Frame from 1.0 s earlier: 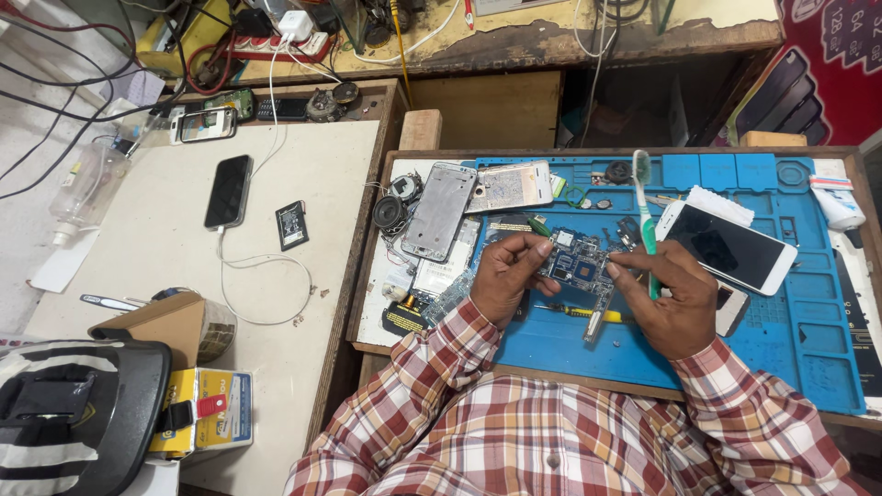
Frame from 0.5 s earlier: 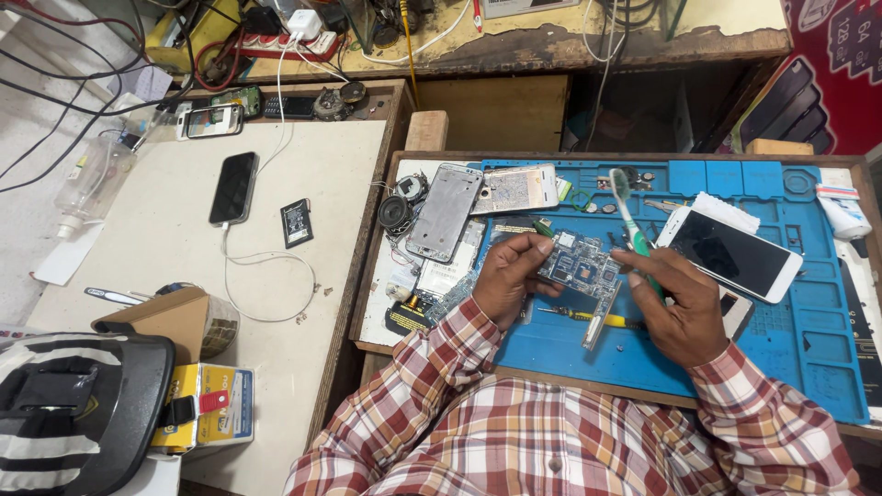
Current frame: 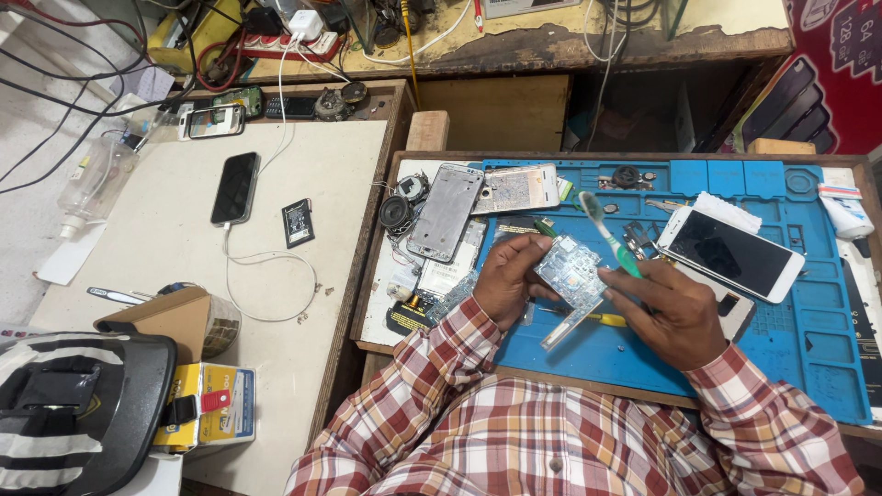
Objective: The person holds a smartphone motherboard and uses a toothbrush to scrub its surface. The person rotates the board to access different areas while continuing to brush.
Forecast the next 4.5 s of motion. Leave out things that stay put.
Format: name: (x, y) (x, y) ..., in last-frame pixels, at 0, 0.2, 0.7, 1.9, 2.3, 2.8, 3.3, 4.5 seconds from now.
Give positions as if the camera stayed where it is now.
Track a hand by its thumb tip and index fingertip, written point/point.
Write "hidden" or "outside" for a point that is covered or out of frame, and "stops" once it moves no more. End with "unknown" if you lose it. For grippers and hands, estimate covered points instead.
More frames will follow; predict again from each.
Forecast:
green and white toothbrush: (619, 251) (610, 258) (622, 246) (609, 255) (603, 254) (601, 253) (598, 255) (596, 263)
left hand: (544, 241)/(558, 247) (543, 241)/(560, 240) (557, 255)/(555, 228) (549, 247)/(549, 232) stops
right hand: (611, 298)/(605, 271) (605, 301)/(599, 276) (611, 293)/(607, 267) (606, 297)/(598, 272) (601, 296)/(592, 269) (598, 295)/(588, 263) (595, 297)/(586, 264) (600, 300)/(590, 271)

